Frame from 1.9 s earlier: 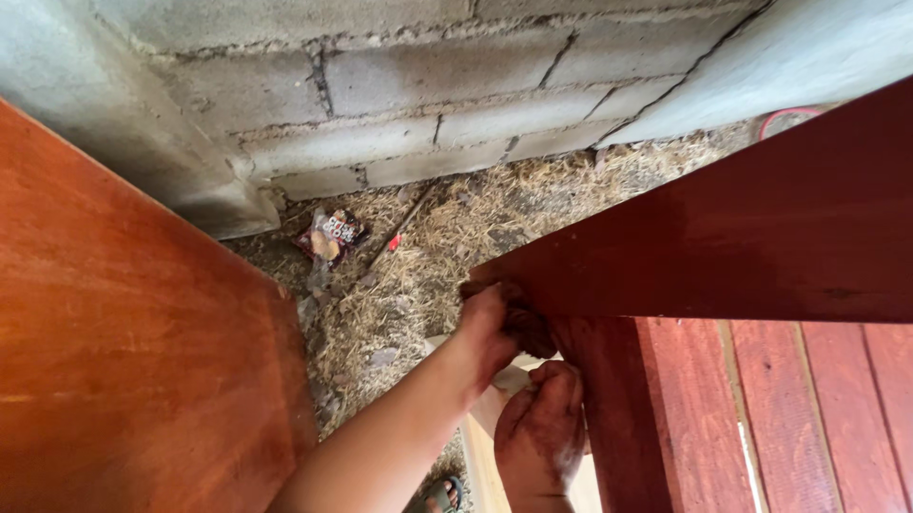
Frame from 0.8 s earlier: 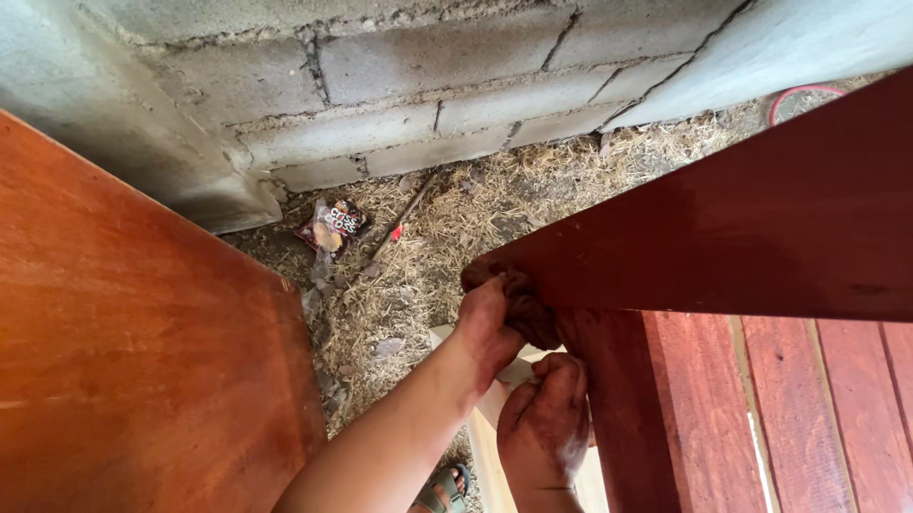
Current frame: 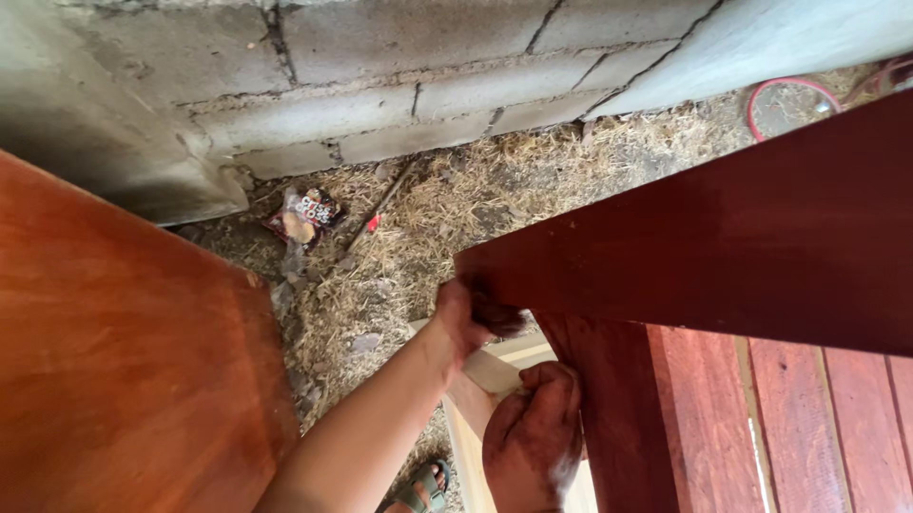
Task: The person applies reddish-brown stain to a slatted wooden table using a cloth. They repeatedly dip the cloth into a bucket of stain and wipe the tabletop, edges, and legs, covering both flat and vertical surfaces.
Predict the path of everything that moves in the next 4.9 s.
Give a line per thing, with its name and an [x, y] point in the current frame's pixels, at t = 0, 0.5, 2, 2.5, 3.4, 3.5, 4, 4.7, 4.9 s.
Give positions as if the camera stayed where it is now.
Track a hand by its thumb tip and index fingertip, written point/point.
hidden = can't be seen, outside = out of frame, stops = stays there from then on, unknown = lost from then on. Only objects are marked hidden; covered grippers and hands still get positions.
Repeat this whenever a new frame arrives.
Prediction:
stain-soaked reddish-brown cloth: [494, 313] [463, 296] [500, 274] [498, 280] [459, 305] [490, 312] [496, 287] [493, 276] [500, 274]
left hand: [468, 282]/[491, 292] [452, 269]/[468, 264] [524, 309]/[487, 252] [528, 300]/[486, 248] [492, 319]/[490, 311] [505, 318]/[507, 316] [525, 309]/[527, 306] [515, 278]/[517, 274] [507, 282]/[510, 276]
right hand: [524, 390]/[531, 378] [535, 400]/[539, 384] [504, 370]/[521, 354] [506, 370]/[524, 349] [515, 363]/[528, 348] [512, 361]/[527, 347] [489, 339]/[512, 331] [586, 419]/[658, 352] [575, 400]/[645, 322]

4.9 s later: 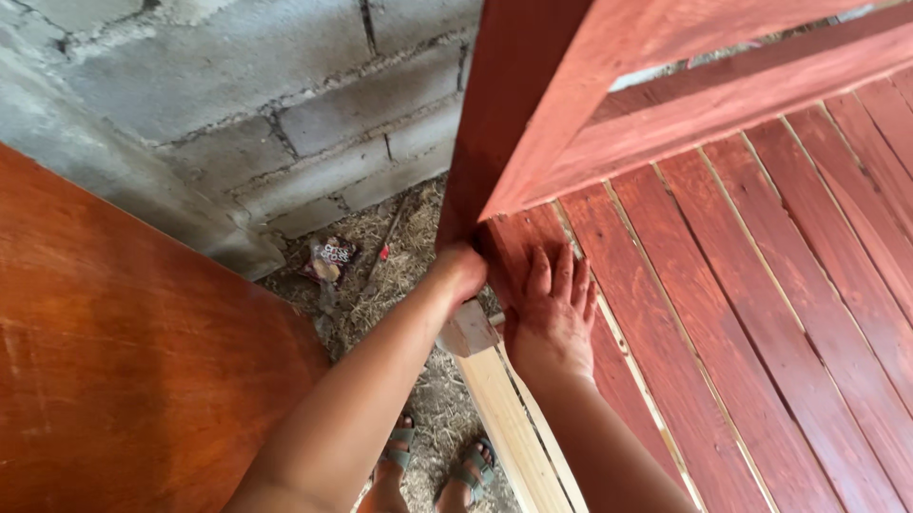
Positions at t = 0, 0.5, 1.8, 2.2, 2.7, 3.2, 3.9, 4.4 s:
stain-soaked reddish-brown cloth: [472, 256] [467, 273] [445, 287] [467, 236] [668, 378] [777, 461] [730, 371] outside
left hand: [478, 261]/[482, 257] [477, 264]/[480, 263] [463, 270]/[467, 280] [481, 239]/[476, 235] [777, 436]/[761, 374] [798, 404]/[785, 408] [726, 394]/[752, 326] outside
right hand: [513, 312]/[543, 246] [512, 314]/[541, 251] [515, 315]/[529, 258] [512, 286]/[522, 250] [697, 323]/[651, 295] [906, 492]/[848, 462] outside outside

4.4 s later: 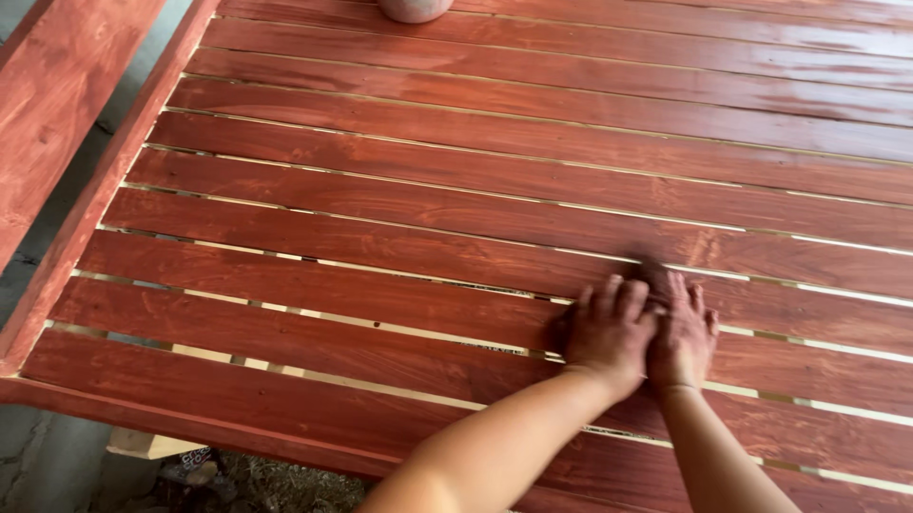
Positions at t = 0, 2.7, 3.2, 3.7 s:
stain-soaked reddish-brown cloth: [631, 296] [497, 184] [236, 124] [463, 151]
left hand: [638, 325]/[645, 300] [508, 215]/[520, 201] [242, 114]/[256, 115] [486, 162]/[490, 168]
right hand: [670, 297]/[675, 268] [498, 260]/[537, 222] stops

